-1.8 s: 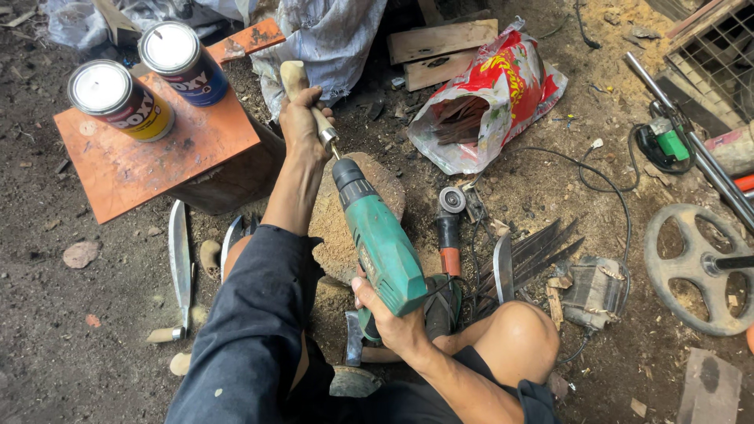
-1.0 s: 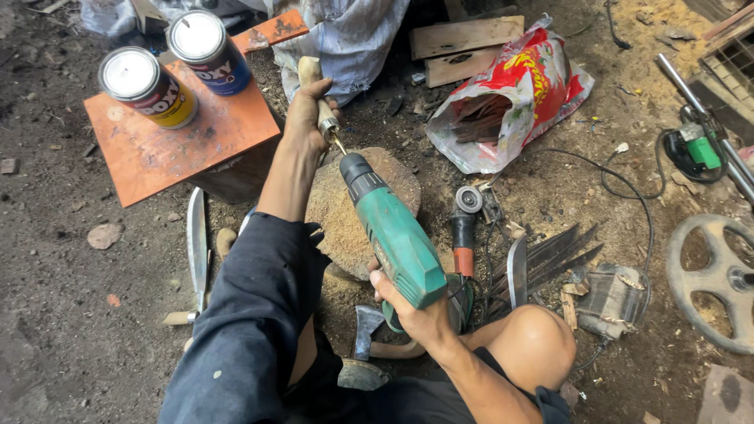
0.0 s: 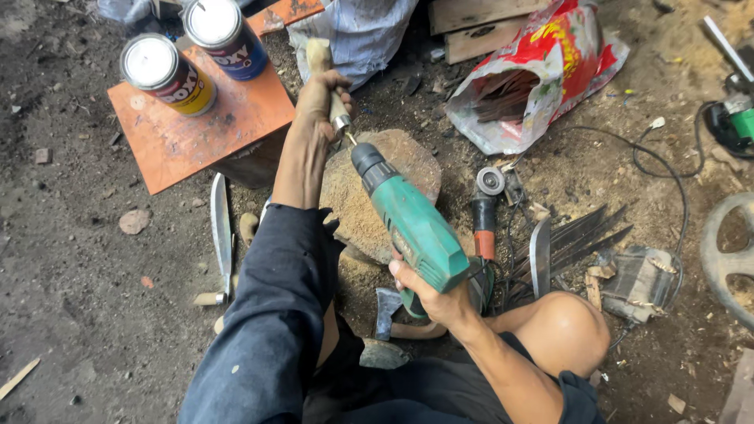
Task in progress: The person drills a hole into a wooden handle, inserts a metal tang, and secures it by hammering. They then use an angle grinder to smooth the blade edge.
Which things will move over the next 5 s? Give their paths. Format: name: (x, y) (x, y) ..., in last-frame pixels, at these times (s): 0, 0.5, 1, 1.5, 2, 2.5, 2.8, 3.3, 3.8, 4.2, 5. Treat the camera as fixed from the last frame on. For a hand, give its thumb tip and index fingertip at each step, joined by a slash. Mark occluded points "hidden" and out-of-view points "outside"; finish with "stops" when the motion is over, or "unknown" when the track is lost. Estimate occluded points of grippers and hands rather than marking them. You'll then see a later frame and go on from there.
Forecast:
green electric drill: (413, 226) (422, 228) (422, 225) (423, 232) (456, 220) (456, 224) (445, 232) (440, 238) (416, 245) (399, 240) (416, 242)
wooden handle with metal ferrule: (329, 85) (340, 84) (333, 90) (305, 94) (329, 73) (328, 100) (329, 96) (321, 102) (327, 94) (339, 103) (309, 87)
left hand: (347, 77)/(341, 78) (352, 82)/(346, 73) (346, 92)/(342, 87) (319, 91)/(314, 90) (334, 86)/(319, 49) (333, 82)/(331, 80) (322, 68)/(326, 75) (295, 78)/(323, 82) (297, 70)/(320, 75) (333, 70)/(321, 75) (310, 69)/(259, 58)
right hand: (393, 267)/(396, 247) (399, 268)/(402, 247) (406, 262)/(409, 249) (408, 269)/(409, 235) (432, 256)/(437, 220) (430, 260)/(432, 229) (419, 267)/(421, 239) (415, 273)/(418, 240) (397, 279)/(408, 246) (383, 274)/(392, 266) (395, 279)/(398, 245)

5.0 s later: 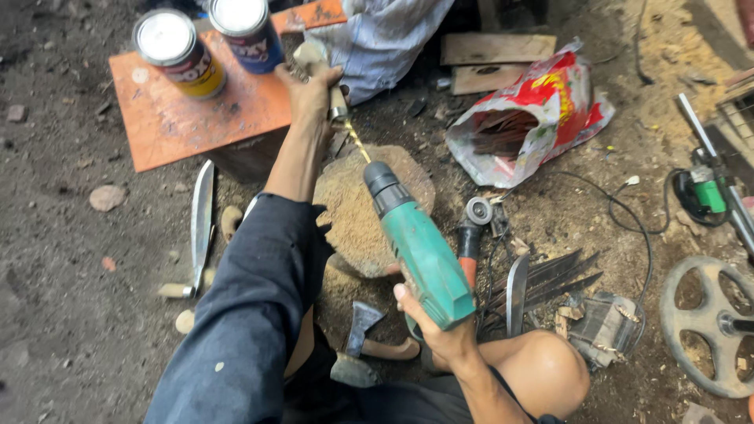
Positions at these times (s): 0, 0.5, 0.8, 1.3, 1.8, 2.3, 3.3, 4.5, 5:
green electric drill: (422, 256) (424, 249) (425, 249) (411, 239) (417, 239) (420, 240) (429, 231) (429, 257) (425, 262)
wooden handle with metal ferrule: (325, 82) (332, 84) (340, 86) (344, 97) (344, 94) (348, 95) (343, 101) (404, 114) (427, 183)
curved machete blade with tang: (516, 294) (516, 294) (516, 294) (516, 294) (516, 294) (516, 294) (516, 294) (516, 294) (528, 275)
left hand: (330, 65)/(278, 43) (338, 58)/(320, 54) (358, 58)/(344, 51) (364, 74)/(357, 69) (360, 80)/(345, 67) (357, 79)/(334, 68) (351, 87)/(326, 79) (386, 102)/(387, 103) (429, 197)/(427, 176)
right hand: (397, 289)/(403, 256) (406, 290)/(413, 260) (406, 291)/(411, 269) (388, 276)/(396, 261) (392, 279)/(399, 257) (391, 280)/(397, 261) (396, 275)/(400, 249) (432, 299)/(433, 263) (523, 294)/(542, 300)

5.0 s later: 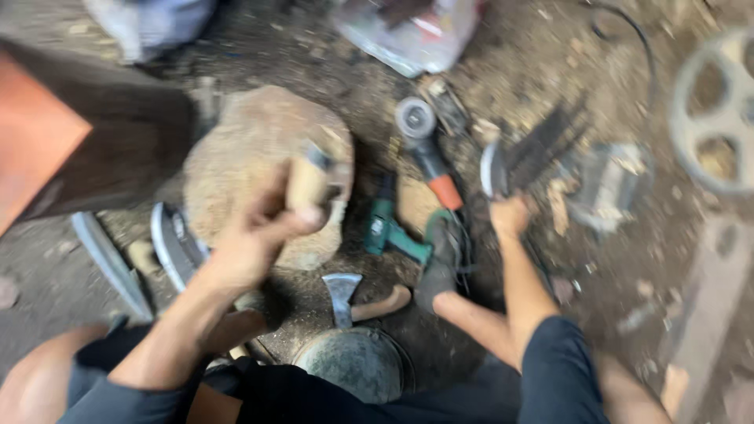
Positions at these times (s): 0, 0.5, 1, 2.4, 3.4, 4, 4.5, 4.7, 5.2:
wooden handle with metal ferrule: (307, 183) (300, 201) (301, 218) (326, 222) (322, 195) (265, 211) (261, 257) (252, 256) (250, 251)
curved machete blade with tang: (495, 174) (483, 188) (542, 141) (399, 74) (372, 81) (134, 30) (76, 57) (92, 55) (113, 68)
left hand: (316, 211)/(306, 166) (306, 224)/(313, 211) (326, 244)/(309, 200) (349, 231)/(334, 222) (345, 202)/(321, 183) (168, 70)/(176, 72) (69, 56)/(106, 65) (86, 58)/(120, 66) (86, 56)/(127, 74)
right hand: (496, 192)/(518, 187) (479, 197)/(484, 200) (530, 152)/(542, 161) (340, 177)/(343, 172) (340, 152)/(380, 168) (310, 196)/(324, 132) (207, 335)/(187, 251) (180, 362)/(156, 274) (182, 305)/(159, 274)

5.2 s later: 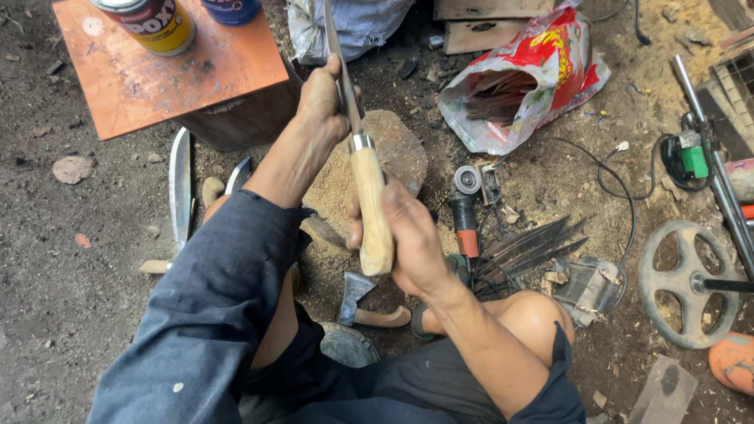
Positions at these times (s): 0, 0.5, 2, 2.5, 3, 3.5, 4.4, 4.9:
wooden handle with metal ferrule: (371, 205) (370, 191) (398, 181) (395, 177) (382, 195) (378, 198) (373, 228) (379, 255)
curved machete blade with tang: (343, 66) (335, 67) (369, 47) (315, 73) (320, 136) (326, 91) (353, 58) (377, 80)
left hand: (330, 53)/(343, 73) (323, 57)/(339, 73) (380, 74)/(375, 42) (373, 152)/(371, 144) (364, 179)/(362, 170) (368, 157)/(366, 151) (329, 33)/(357, 60) (357, 31)/(400, 90)
right hand: (391, 188)/(358, 175) (395, 191)/(369, 156) (373, 187)/(391, 153) (376, 181)/(385, 159) (367, 195)/(388, 171) (364, 201)/(373, 181) (353, 216)/(351, 204) (350, 250)/(356, 251)

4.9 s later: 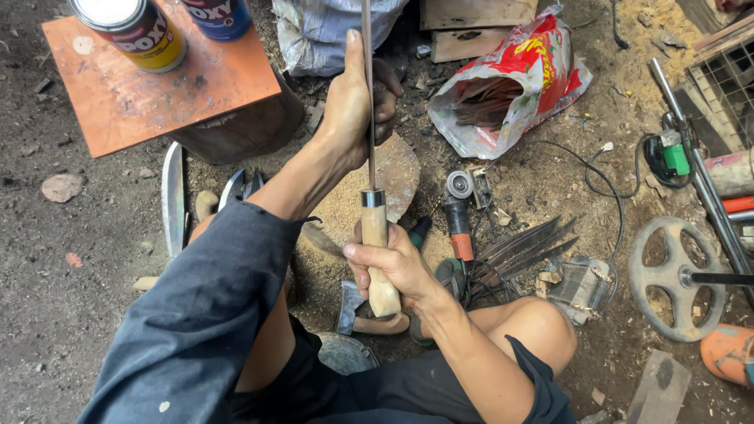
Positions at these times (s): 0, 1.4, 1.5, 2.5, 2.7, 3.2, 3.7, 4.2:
wooden handle with metal ferrule: (378, 253) (396, 197) (392, 188) (380, 200) (386, 209) (385, 239) (371, 242) (379, 238)
curved machete blade with tang: (369, 85) (339, 56) (325, 47) (326, 40) (326, 48) (313, 56) (280, 37) (297, 43)
left hand: (348, 39)/(392, 93) (322, 46)/(350, 58) (311, 48)/(342, 65) (306, 4)/(326, 20) (306, 13)/(324, 30) outside (251, 12)/(289, 27) (241, 2)/(285, 17)
right hand: (350, 250)/(356, 251) (424, 198)/(391, 162) (430, 200)/(389, 149) (366, 200)/(364, 193) (382, 198)/(367, 201) (375, 233)/(365, 219) (359, 239)/(359, 233) (370, 239)/(371, 230)

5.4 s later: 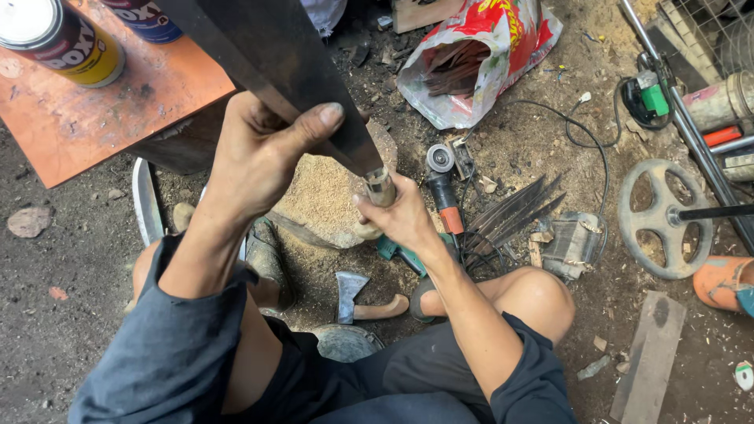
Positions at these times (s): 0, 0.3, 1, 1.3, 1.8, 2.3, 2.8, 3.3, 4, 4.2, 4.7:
wooden handle with metal ferrule: (377, 198) (376, 195) (377, 186) (375, 185) (363, 207) (367, 193) (358, 205) (345, 197) (325, 231) (331, 227) (338, 241)
curved machete blade with tang: (277, 59) (254, 60) (228, 75) (258, 94) (309, 172) (295, 150) (282, 154) (262, 85) (266, 40) (279, 36) (264, 30)
left hand: (332, 117)/(338, 110) (323, 99)/(332, 98) (369, 165)/(370, 160) (363, 179)/(371, 164) (343, 199)/(347, 189) (347, 197)/(351, 185) (337, 197)/(337, 189) (330, 165)/(326, 166) (242, 22)/(275, 61) outside/(283, 47) outside/(268, 22)
right hand: (355, 201)/(363, 194) (354, 203)/(359, 180) (351, 195)/(355, 176) (352, 195)/(358, 181) (342, 213)/(344, 201) (347, 201)/(356, 175) (342, 215)/(345, 198) (331, 209)/(337, 205) (293, 210)/(298, 193) (290, 213)/(304, 209) (332, 188)/(295, 196)

